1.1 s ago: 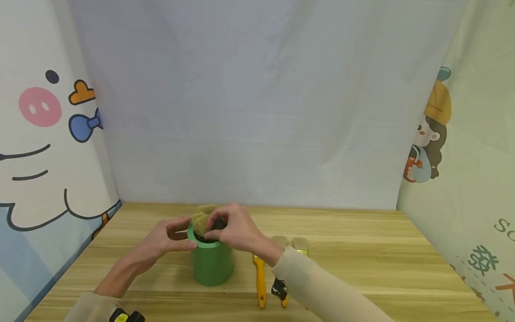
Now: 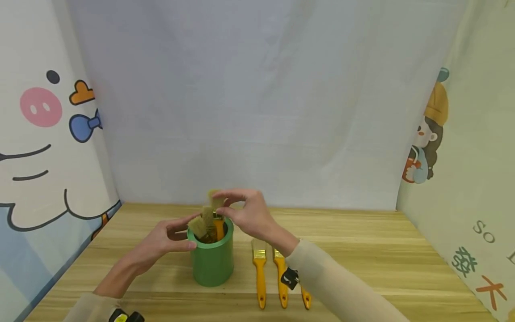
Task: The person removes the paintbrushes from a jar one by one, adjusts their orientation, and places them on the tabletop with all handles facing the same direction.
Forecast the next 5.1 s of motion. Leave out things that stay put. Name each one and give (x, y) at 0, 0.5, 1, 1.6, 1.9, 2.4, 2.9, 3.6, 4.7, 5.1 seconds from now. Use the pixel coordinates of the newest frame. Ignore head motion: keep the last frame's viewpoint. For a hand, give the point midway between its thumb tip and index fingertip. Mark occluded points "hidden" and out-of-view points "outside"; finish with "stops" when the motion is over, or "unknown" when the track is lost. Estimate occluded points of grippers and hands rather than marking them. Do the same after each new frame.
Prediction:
narrow yellow-handled paintbrush: (219, 220) (223, 203) (237, 197) (261, 221) (275, 233) (302, 248) (320, 259) (325, 267) stops
right hand: (214, 202) (222, 182) (235, 175) (258, 197) (271, 207) (295, 220) (310, 229) (314, 241) stops

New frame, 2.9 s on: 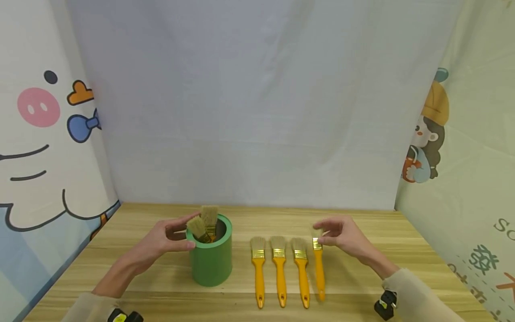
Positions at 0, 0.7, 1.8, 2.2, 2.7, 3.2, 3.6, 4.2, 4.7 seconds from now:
narrow yellow-handled paintbrush: (319, 259) (324, 268) (325, 269) (326, 269) (323, 256) stops
right hand: (309, 229) (313, 241) (313, 244) (314, 243) (309, 235) (269, 233) (241, 221) (217, 217) (209, 217)

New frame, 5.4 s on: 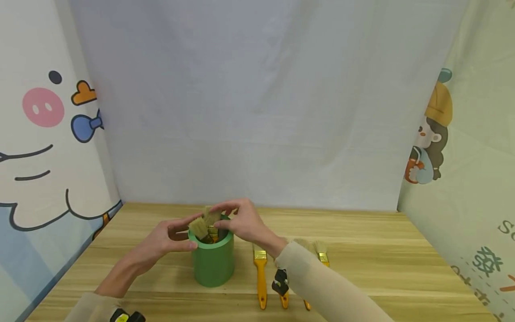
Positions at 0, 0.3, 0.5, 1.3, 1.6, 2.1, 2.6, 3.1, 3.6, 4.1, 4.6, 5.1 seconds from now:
wide yellow-handled paintbrush: (213, 233) (213, 231) (213, 229) (216, 211) (219, 200) (237, 192) (260, 211) (281, 229) (300, 240) (329, 251) (349, 272) (344, 272)
right hand: (212, 216) (213, 213) (213, 209) (219, 186) (224, 174) (241, 164) (261, 182) (279, 198) (298, 207) (322, 215) (333, 234) (330, 239)

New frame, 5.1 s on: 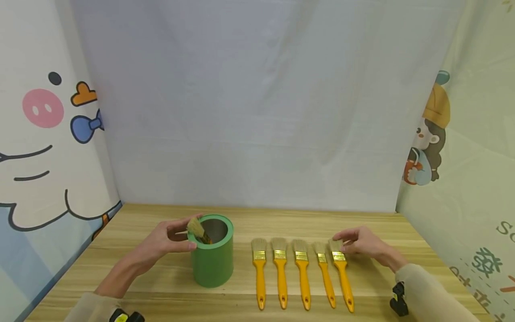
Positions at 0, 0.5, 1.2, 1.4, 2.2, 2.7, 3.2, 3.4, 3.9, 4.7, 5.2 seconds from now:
wide yellow-handled paintbrush: (342, 273) (342, 273) (342, 273) (342, 273) (335, 262) stops
right hand: (328, 240) (327, 242) (328, 242) (328, 241) (289, 226) (257, 223) (228, 224) (218, 226) (205, 226) (195, 227) (199, 219)

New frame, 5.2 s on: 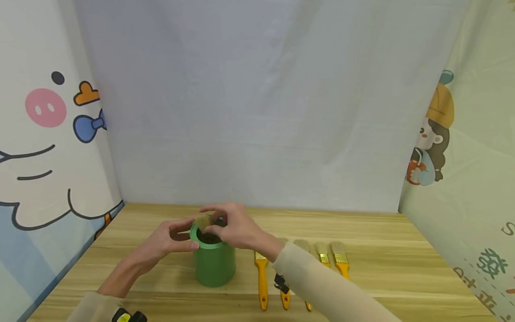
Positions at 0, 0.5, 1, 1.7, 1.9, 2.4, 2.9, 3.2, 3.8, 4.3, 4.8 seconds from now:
narrow yellow-handled paintbrush: (208, 233) (213, 235) (217, 231) (224, 211) (227, 201) (243, 196) (271, 234) (288, 245) (334, 256) (362, 268) (366, 274)
right hand: (201, 218) (206, 218) (212, 210) (223, 183) (227, 173) (241, 166) (264, 197) (280, 208) (323, 220) (346, 231) (349, 239)

